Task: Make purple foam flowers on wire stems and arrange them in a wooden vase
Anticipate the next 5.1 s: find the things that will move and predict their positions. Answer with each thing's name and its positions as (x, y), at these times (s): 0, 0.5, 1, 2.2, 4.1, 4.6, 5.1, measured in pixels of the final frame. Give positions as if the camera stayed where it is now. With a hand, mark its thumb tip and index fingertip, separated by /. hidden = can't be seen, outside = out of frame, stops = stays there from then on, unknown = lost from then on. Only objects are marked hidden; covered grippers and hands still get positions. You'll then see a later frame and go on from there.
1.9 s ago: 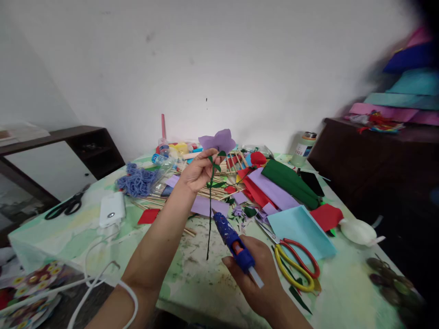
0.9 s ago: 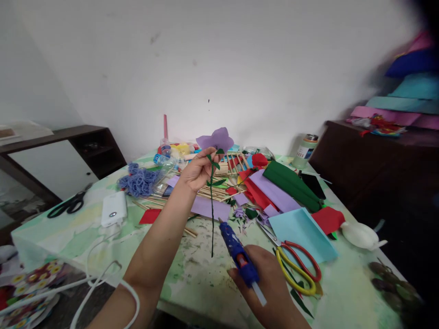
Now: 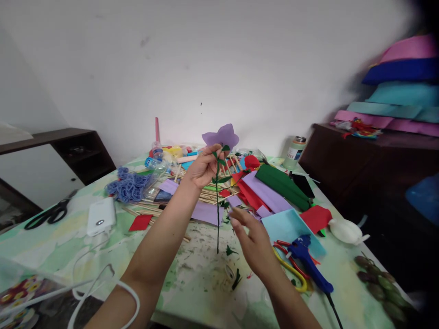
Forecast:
purple flower on green wire stem: (218, 156) (223, 165) (250, 159) (243, 161) outside (299, 140) (254, 136)
left hand: (221, 157)/(219, 147) (226, 159)/(225, 147) (230, 184)/(224, 168) (245, 202)/(238, 191) unknown
right hand: (235, 219)/(233, 209) (221, 218)/(221, 219) (250, 211)/(245, 211) (244, 212)/(239, 212) (372, 181)/(365, 182) (272, 182)/(267, 182) (244, 182)/(240, 182)

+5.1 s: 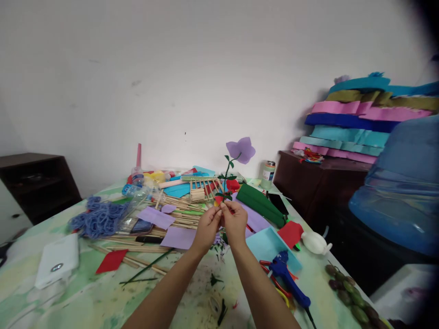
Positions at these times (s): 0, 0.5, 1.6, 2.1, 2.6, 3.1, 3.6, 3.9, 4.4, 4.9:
purple flower on green wire stem: (230, 164) (246, 170) (228, 175) (206, 174) (182, 174) (191, 175) (281, 159) (285, 158) (267, 155) (232, 147)
small red rose on green stem: (232, 186) (232, 186) (232, 186) (232, 186) (232, 186) (232, 186) (232, 186) (232, 186) (229, 184) (200, 153)
left hand: (224, 210)/(226, 215) (222, 213)/(223, 219) (226, 202)/(224, 204) (208, 197)/(202, 200) (192, 189)/(188, 190) (201, 196)/(198, 198) (201, 191)/(201, 189) (217, 212)/(214, 211) (211, 209)/(210, 211) (196, 187)/(195, 190)
right hand: (223, 204)/(221, 204) (233, 194)/(232, 192) (225, 206)/(221, 208) (299, 201)/(296, 204) unknown

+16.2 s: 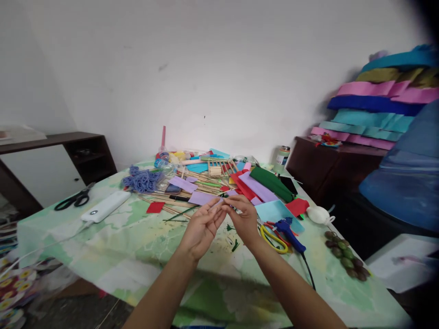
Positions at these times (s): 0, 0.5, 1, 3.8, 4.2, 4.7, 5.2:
right hand: (224, 206)/(222, 202) (246, 184)/(243, 200) (212, 219)/(213, 206) unknown

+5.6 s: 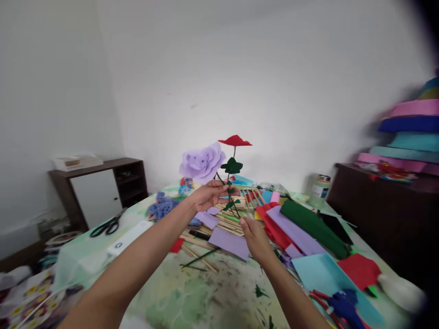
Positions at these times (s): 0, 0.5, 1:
bunch of large purple and flat red flowers: (219, 166) (247, 177) (318, 185)
right hand: (240, 218)/(235, 222) (265, 212)/(260, 214) (291, 218)/(285, 220)

